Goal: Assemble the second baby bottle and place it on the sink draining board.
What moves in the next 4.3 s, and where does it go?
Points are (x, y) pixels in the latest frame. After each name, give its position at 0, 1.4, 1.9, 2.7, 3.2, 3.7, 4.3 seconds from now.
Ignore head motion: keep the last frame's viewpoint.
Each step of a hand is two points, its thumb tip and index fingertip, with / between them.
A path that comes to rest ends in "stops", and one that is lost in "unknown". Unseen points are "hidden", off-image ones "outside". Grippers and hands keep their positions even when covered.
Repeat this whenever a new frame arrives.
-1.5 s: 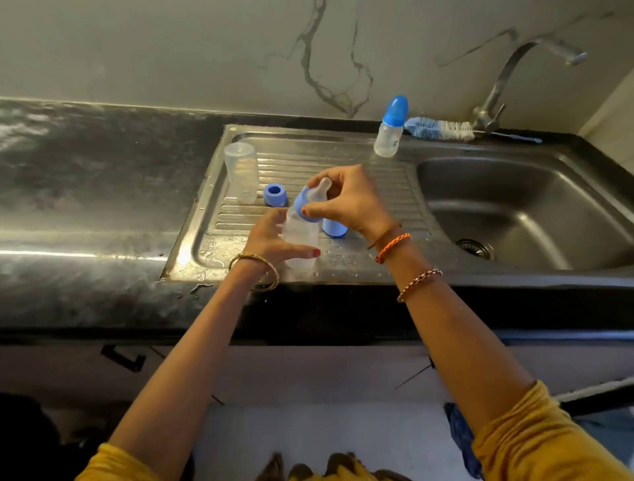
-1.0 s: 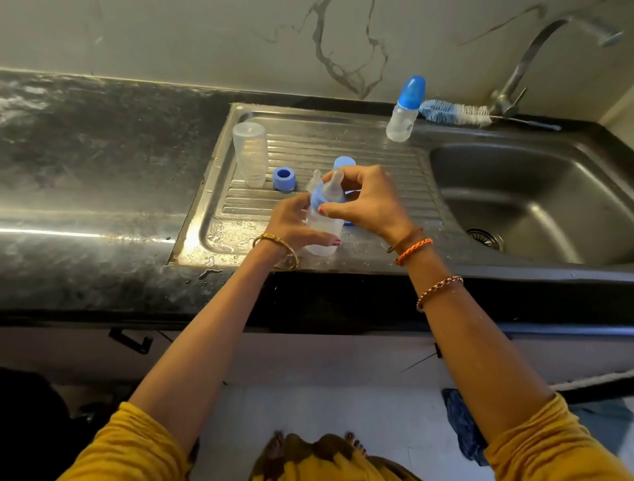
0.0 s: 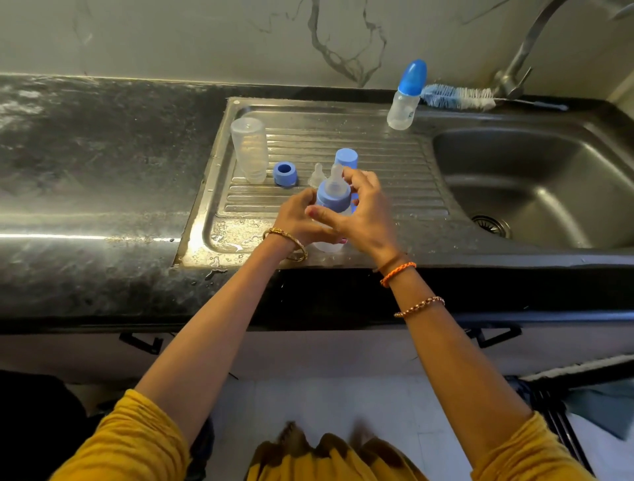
clear baby bottle body: (330, 224) (332, 224) (336, 224) (317, 198) (339, 200) (450, 163) (445, 143)
blue collar with fitted teat: (334, 194) (333, 190) (341, 188) (313, 163) (340, 168) (466, 132) (473, 143)
light blue bottle cap: (351, 206) (351, 206) (351, 206) (351, 206) (384, 198) (614, 78) (564, 120)
left hand: (350, 234)/(332, 207) (355, 237)/(330, 213) (357, 241)/(342, 209) (339, 199)/(319, 176) (362, 201)/(342, 177) (474, 169)/(456, 141) (449, 161)/(451, 121)
right hand: (305, 208)/(332, 173) (312, 201)/(336, 189) (312, 192)/(354, 190) (370, 147)/(374, 159) (373, 208)/(382, 179) (610, 79)/(587, 82) (530, 143)/(558, 111)

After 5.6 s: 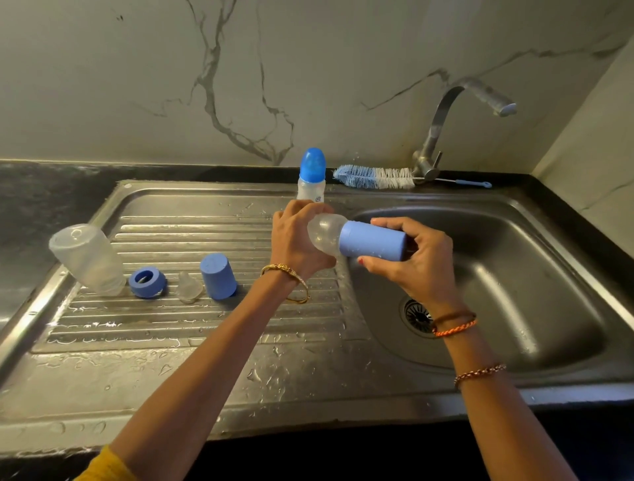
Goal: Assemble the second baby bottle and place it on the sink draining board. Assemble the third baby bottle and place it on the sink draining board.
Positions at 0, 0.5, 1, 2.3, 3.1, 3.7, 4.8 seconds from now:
clear baby bottle body: (324, 233) (323, 246) (288, 194) (267, 191) stops
light blue bottle cap: (372, 242) (365, 242) (285, 144) (263, 156) stops
clear baby bottle body: (89, 260) (89, 260) (89, 260) (89, 260) (89, 260) (85, 273) (275, 294)
left hand: (338, 257)/(328, 209) (337, 266)/(321, 225) (315, 183)/(284, 169) (278, 181)/(260, 180) (31, 243)/(36, 237) (19, 251)/(73, 258) (251, 332)/(256, 292)
right hand: (356, 257)/(371, 219) (347, 235)/(364, 228) (316, 201)/(305, 182) (293, 201)/(285, 200) (93, 258)/(120, 215) (53, 270)/(84, 226) (293, 303)/(270, 310)

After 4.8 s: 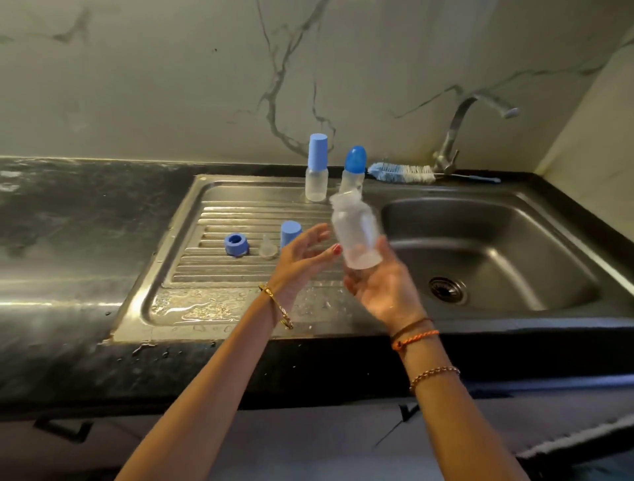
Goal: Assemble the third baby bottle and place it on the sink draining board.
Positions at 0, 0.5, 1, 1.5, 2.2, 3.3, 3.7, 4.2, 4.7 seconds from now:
clear baby bottle body: (356, 230) (210, 270) (204, 275) (207, 279) (210, 285) stops
blue screw collar ring: (236, 244) (236, 244) (234, 244) (262, 238) (353, 273) (278, 281) (300, 270) (332, 263) (348, 261)
clear silicone teat: (267, 247) (267, 247) (267, 247) (267, 247) (267, 247) (266, 250) (319, 200) (404, 253) (372, 270)
left hand: (343, 252)/(338, 234) (224, 283)/(213, 250) (214, 295)/(213, 260) (227, 305)/(210, 254) (324, 272)/(334, 284) (268, 268)/(276, 275) (293, 257)/(300, 265) (333, 253)/(329, 256) (353, 244)/(346, 255)
right hand: (375, 228)/(349, 245) (263, 244)/(264, 231) (225, 243)/(228, 233) (254, 234)/(262, 226) (353, 276)/(353, 265) (255, 243)/(256, 236) (322, 194)/(317, 190) (411, 259)/(410, 250) (372, 267)/(371, 257)

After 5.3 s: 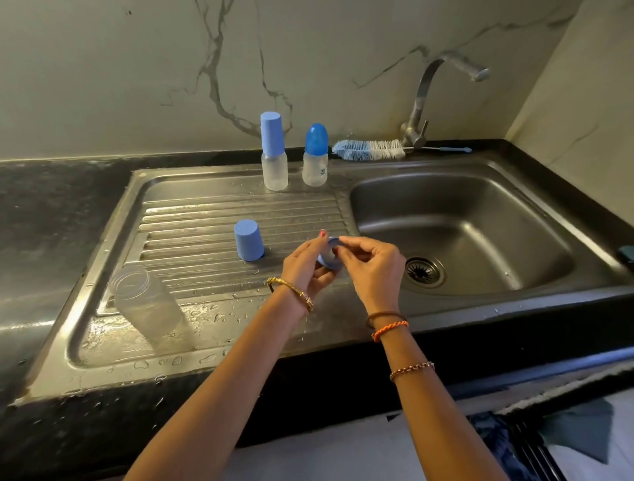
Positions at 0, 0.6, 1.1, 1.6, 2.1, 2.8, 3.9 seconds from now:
blue screw collar ring: (331, 252) (351, 237) (362, 248) (356, 239) (367, 250) (378, 245) (363, 256)
clear silicone teat: (332, 252) (351, 238) (362, 249) (358, 242) (369, 253) (379, 249) (365, 257)
left hand: (328, 232)/(337, 242) (344, 226)/(358, 227) (356, 240)/(358, 225) (356, 241)/(358, 232) (367, 247)/(370, 241) (375, 244)/(379, 231) (362, 255)/(358, 241)
right hand: (337, 245)/(340, 235) (356, 229)/(356, 220) (369, 246)/(363, 230) (375, 266)/(358, 235) (368, 264)/(366, 242) (381, 242)/(376, 240) (378, 246)/(364, 254)

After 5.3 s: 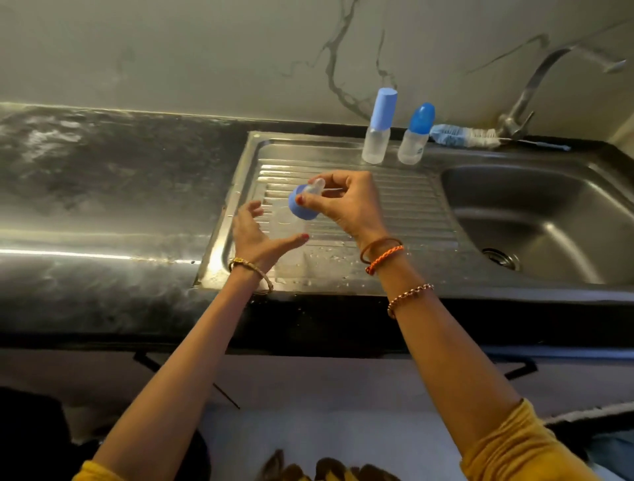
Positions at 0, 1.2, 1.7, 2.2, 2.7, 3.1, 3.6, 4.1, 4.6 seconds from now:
clear baby bottle body: (285, 233) (310, 243) (307, 242) (304, 241) (307, 241) (307, 242) (299, 241) (305, 244) (305, 246)
blue screw collar ring: (304, 202) (313, 215) stops
clear silicone teat: (315, 188) (316, 197) stops
left hand: (313, 233)/(262, 203) (321, 261)/(308, 228) (323, 260)/(309, 230) (320, 252)/(307, 228) (323, 255)/(303, 230) (321, 257)/(301, 231) (315, 251)/(306, 237) (317, 254)/(311, 236) (318, 260)/(306, 239)
right hand: (299, 195)/(309, 181) (308, 204)/(307, 202) (304, 211)/(320, 191) (303, 230)/(319, 196) (297, 233)/(323, 193) (292, 221)/(309, 194) (288, 214)/(293, 204) (290, 229)/(296, 209) (286, 229)/(296, 205)

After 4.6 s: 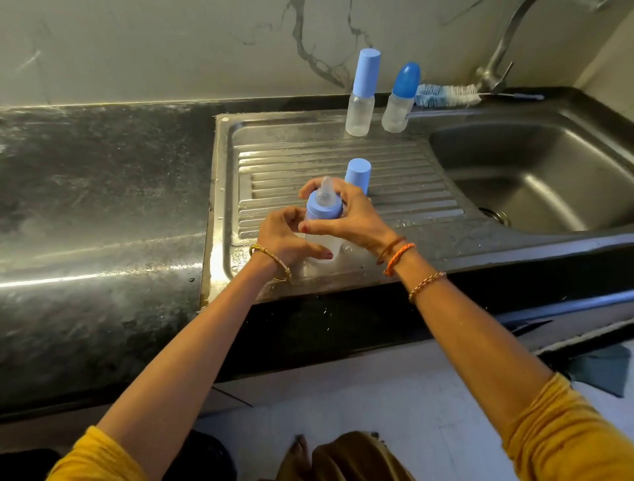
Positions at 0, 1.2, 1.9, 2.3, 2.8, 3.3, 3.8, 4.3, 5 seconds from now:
clear baby bottle body: (322, 241) (332, 226) (448, 189) (436, 169) (432, 154) (431, 151) (435, 150) (429, 152) (351, 112)
blue screw collar ring: (324, 205) (329, 195) (463, 164) (465, 155) (462, 148) (458, 147) hidden hidden hidden
clear silicone teat: (326, 189) (328, 178) (475, 147) (485, 146) hidden hidden hidden hidden hidden
light blue bottle cap: (358, 176) (357, 178) (559, 109) (561, 127) (530, 134) (522, 134) (510, 134) (490, 108) (365, 49)
left hand: (341, 255)/(315, 232) (349, 240)/(322, 208) (466, 211)/(438, 173) (450, 193)/(432, 151) (436, 179)/(429, 134) (437, 176)/(433, 129) (442, 170)/(439, 125) (445, 173)/(424, 138) (363, 105)/(347, 99)
right hand: (299, 225)/(305, 196) (340, 183)/(341, 155) (547, 125)/(543, 115) (547, 129)/(562, 109) (503, 152)/(522, 119) (495, 153)/(510, 117) (492, 138)/(502, 121) (516, 90)/(482, 112) (361, 112)/(358, 99)

